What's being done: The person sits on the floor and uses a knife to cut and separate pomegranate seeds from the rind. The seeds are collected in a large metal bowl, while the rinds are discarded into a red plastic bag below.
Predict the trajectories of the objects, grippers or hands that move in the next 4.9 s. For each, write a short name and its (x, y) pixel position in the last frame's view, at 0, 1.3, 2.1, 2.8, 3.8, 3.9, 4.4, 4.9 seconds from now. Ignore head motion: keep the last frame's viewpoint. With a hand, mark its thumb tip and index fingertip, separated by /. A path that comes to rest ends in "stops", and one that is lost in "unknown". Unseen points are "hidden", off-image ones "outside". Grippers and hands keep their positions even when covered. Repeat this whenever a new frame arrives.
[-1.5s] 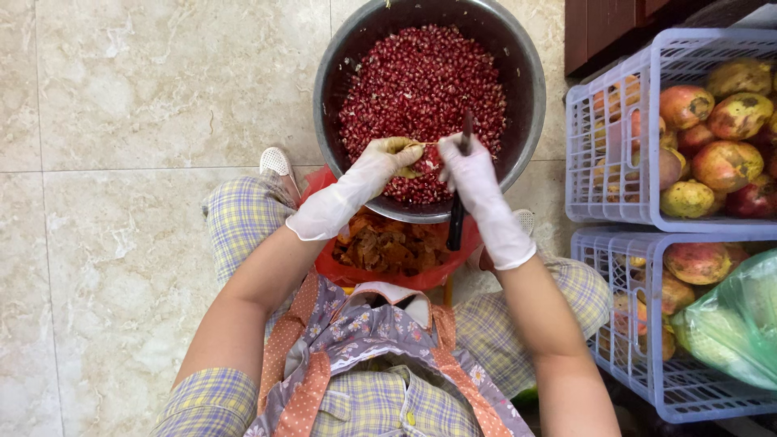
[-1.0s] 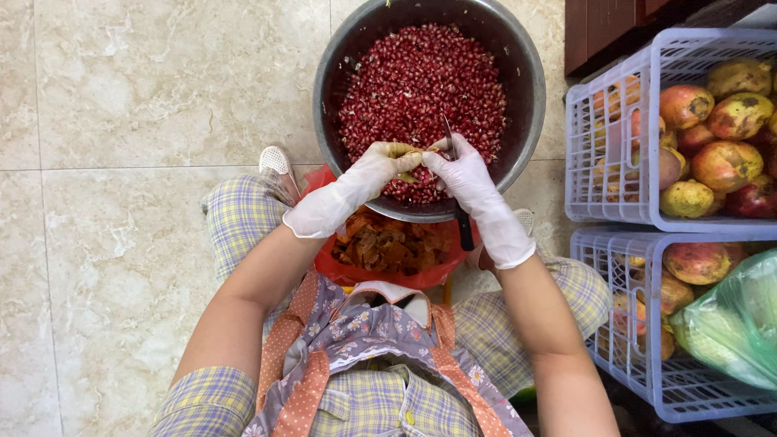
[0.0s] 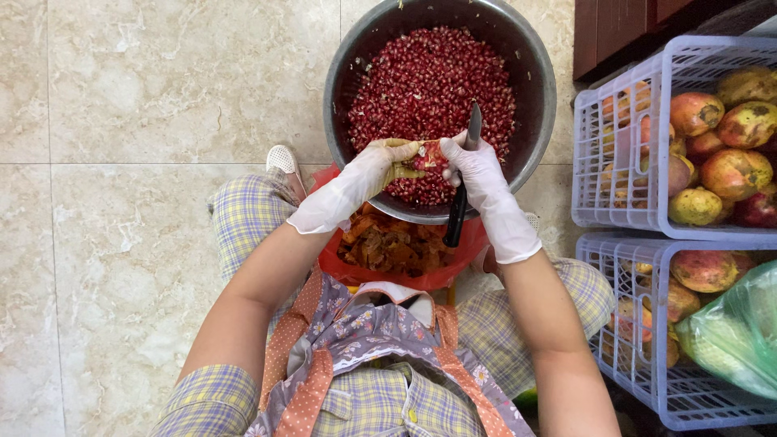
left hand: (412, 141)/(422, 146) (413, 148)/(417, 148) (414, 146)/(416, 145) (408, 128)/(419, 122) (424, 164)/(429, 142) (423, 164)/(431, 145) (427, 169)/(430, 143) (428, 171)/(430, 145)
right hand: (444, 139)/(452, 147) (430, 155)/(435, 147) (433, 156)/(436, 148) (428, 153)/(436, 140) (436, 151)/(442, 152) (436, 154)/(444, 153) (431, 150)/(438, 151) (432, 156)/(437, 150)

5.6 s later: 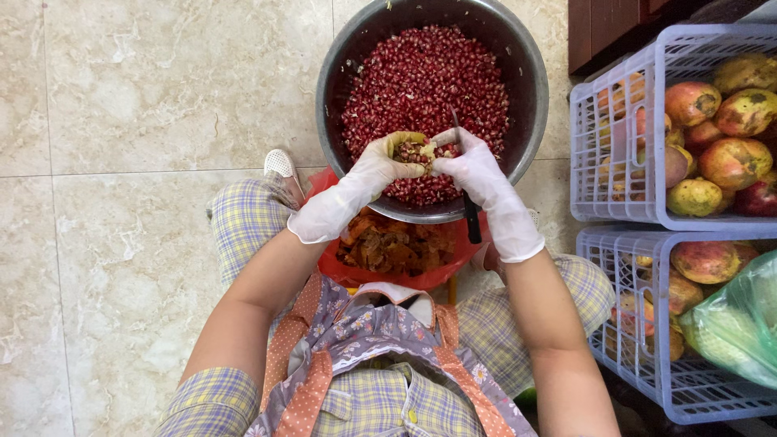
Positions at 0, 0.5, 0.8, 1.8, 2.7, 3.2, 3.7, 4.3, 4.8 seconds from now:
black-handled knife: (465, 178) (465, 195) (461, 178) (508, 182) (548, 180) (497, 176) (479, 163) (476, 157) (498, 163)
pomegranate segment with rind: (420, 152) (422, 151) (421, 151) (400, 242) hidden hidden hidden hidden hidden
small pomegranate scrap: hidden hidden hidden (466, 105) (455, 107) (463, 146) (440, 155) (443, 155) (465, 149)
left hand: (422, 170)/(423, 140) (423, 170)/(424, 137) (423, 170)/(424, 136) (388, 258)/(414, 236) (459, 113)/(458, 100) (459, 153)/(463, 135) (438, 140)/(443, 138) (443, 133)/(447, 135) (449, 141)/(455, 137)
right hand: (431, 162)/(432, 145) (420, 159)/(432, 140) (430, 165)/(433, 146) (529, 121)/(521, 104) (531, 158)/(531, 141) (471, 146)/(475, 140) (448, 150)/(449, 146) (451, 150)/(456, 146) (469, 142)/(472, 141)

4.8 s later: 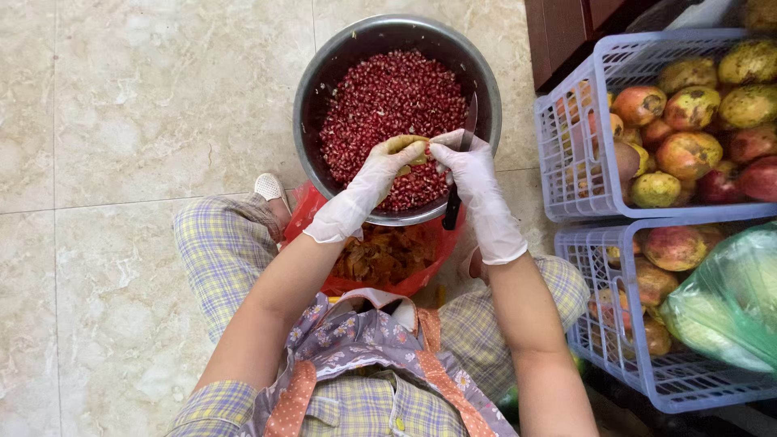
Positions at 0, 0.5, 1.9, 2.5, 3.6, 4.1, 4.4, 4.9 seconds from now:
small pomegranate scrap: (426, 151) (426, 154) (423, 157) (425, 155) (423, 152) (425, 161) (424, 161) (441, 162)
left hand: (416, 148)/(423, 145) (423, 152)/(427, 145) (422, 162)/(424, 147) (420, 156)/(426, 145) (420, 152)/(421, 142) (423, 149)/(427, 144) (419, 151)/(420, 145) (382, 163)/(384, 137)
right hand: (432, 146)/(435, 145) (433, 151)/(436, 149) (435, 157)/(436, 150) (430, 153)/(434, 145) (426, 156)/(429, 151) (429, 158)/(432, 154) (423, 161)/(427, 156) (439, 157)/(443, 155)

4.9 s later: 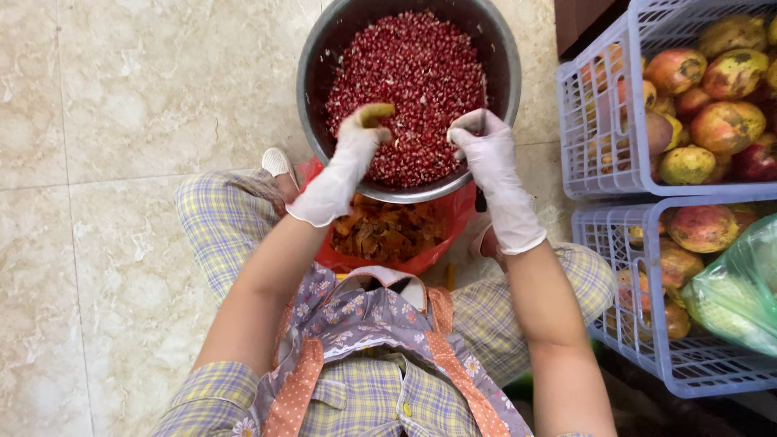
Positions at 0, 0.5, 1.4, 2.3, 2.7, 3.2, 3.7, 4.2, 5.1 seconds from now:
black-handled knife: (483, 146) (485, 140) (397, 239) (527, 156) (528, 156) (426, 223) (472, 185) (460, 178) (508, 161)
left hand: (390, 136)/(392, 108) (393, 139)/(392, 136) (413, 141)/(417, 132) (400, 107)/(403, 104) (417, 108)/(434, 104) (380, 230)/(380, 222) (379, 150)/(379, 145) (427, 172)/(420, 164) (388, 84)/(390, 81)
right hand: (451, 130)/(455, 128) (456, 124)/(459, 121) (403, 249)/(399, 242) (510, 133)/(505, 133) (501, 139)/(502, 130) (409, 231)/(398, 208) (438, 175)/(440, 169) (428, 164)/(432, 160) (480, 137)/(484, 129)

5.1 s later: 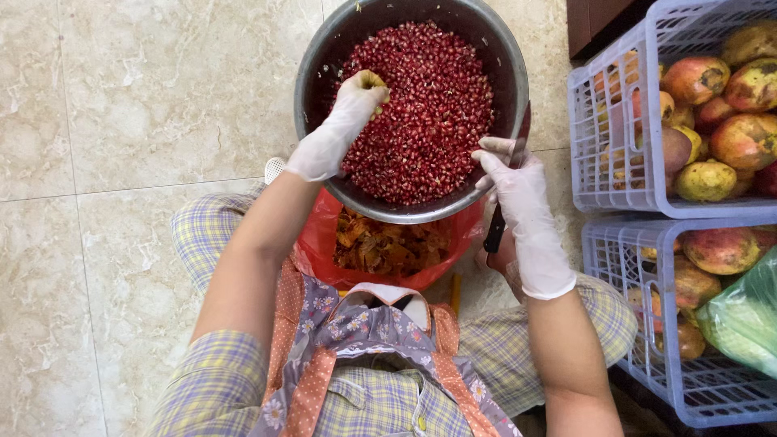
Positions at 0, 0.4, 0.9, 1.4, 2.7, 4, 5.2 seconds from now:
black-handled knife: (509, 178) (517, 174) (519, 162) (503, 151) (744, 179) (458, 200) (452, 171)
red-yellow pomegranate: (720, 250) (720, 250) (720, 250) (720, 250) (738, 211) (380, 134) (392, 141)
left hand: (385, 94)/(386, 91) (386, 244)/(391, 232) (431, 177)/(438, 171) (422, 159)/(421, 154) (456, 220)/(467, 204) (367, 130)/(378, 96) (395, 161)/(389, 99)
right hand: (479, 153)/(484, 144) (490, 155)/(495, 147) (497, 157)/(517, 140) (489, 152)/(501, 141) (675, 210)/(767, 188) (432, 171)/(442, 126) (430, 167)/(428, 135)

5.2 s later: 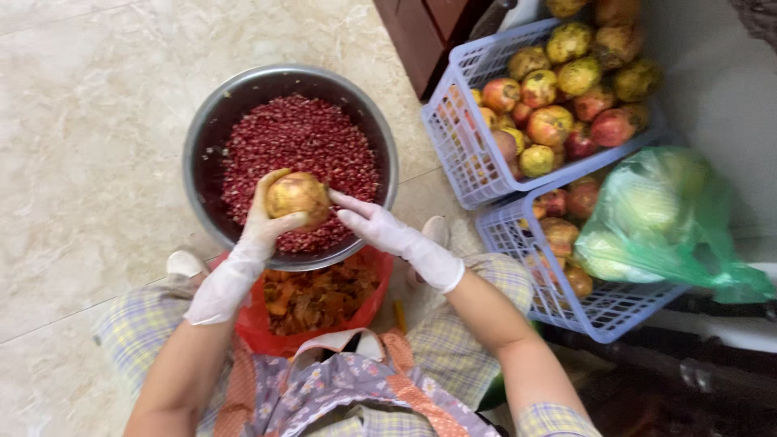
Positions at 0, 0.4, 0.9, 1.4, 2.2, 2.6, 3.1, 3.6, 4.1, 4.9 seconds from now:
black-handled knife: (358, 212) (357, 218) (355, 217) (340, 214) (330, 202) (329, 197) (350, 225) (367, 230) (363, 273) (351, 218)
red-yellow pomegranate: (297, 200) (303, 216) (300, 211) (294, 219) (293, 227) (290, 219) (285, 203) (264, 192) (265, 192) (292, 210)
pomegranate crown cap: hidden hidden hidden hidden hidden hidden (310, 154) (319, 167) hidden hidden
left hand: (307, 217)/(286, 169) (276, 206)/(308, 197) (302, 211)/(286, 184) (271, 204)/(313, 202) (279, 207)/(305, 196) (271, 192)/(306, 204) (275, 200)/(282, 173) (252, 198)/(253, 161) (258, 199)/(260, 167) (270, 187)/(304, 186)
right hand: (338, 215)/(330, 189) (345, 229)/(335, 202) (340, 217)/(335, 196) (340, 228)/(327, 200) (328, 220)/(318, 194) (322, 206)/(318, 189) (333, 163)/(341, 200) (351, 172)/(355, 215) (325, 256)/(315, 239) (335, 231)/(328, 194)

